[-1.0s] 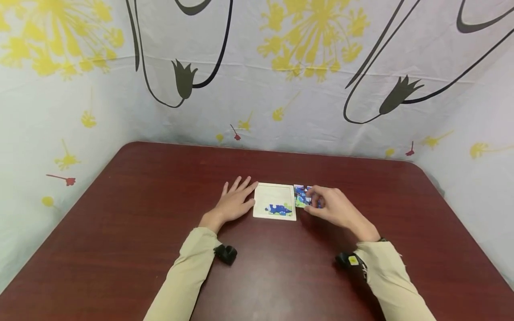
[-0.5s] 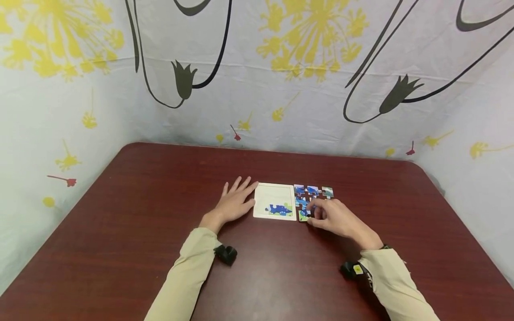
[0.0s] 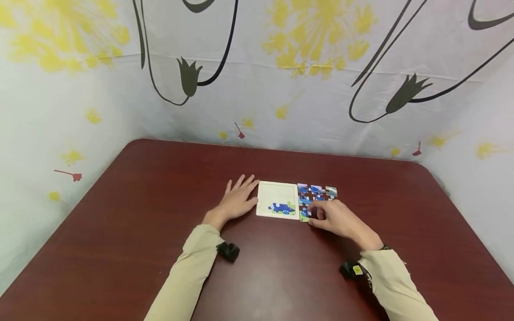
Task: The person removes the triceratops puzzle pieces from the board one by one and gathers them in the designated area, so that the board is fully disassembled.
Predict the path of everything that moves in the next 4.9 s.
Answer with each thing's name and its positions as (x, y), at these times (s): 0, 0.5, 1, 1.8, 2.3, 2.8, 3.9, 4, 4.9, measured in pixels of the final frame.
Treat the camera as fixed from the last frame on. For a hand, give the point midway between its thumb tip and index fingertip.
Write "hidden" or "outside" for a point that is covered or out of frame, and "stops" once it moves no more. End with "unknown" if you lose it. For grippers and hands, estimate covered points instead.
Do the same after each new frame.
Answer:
dark blue edge puzzle piece: (278, 209) (278, 209) (278, 209) (278, 209) (277, 208) (278, 207) (278, 205) (281, 203) (322, 216)
right hand: (313, 215) (312, 216) (313, 210) (290, 210) (288, 209) (288, 208) (288, 205) (293, 201) (333, 216)

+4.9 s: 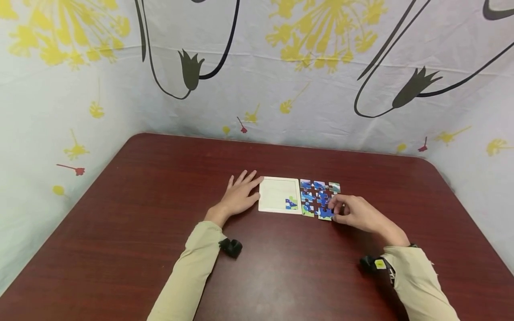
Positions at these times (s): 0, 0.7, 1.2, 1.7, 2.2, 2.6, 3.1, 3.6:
blue and green corner puzzle piece: (292, 204) (292, 204) (292, 204) (292, 204) (290, 204) (297, 199) (341, 209) (343, 215)
right hand: (336, 213) (337, 212) (316, 208) (296, 206) (297, 206) (306, 201) (348, 211) (351, 216)

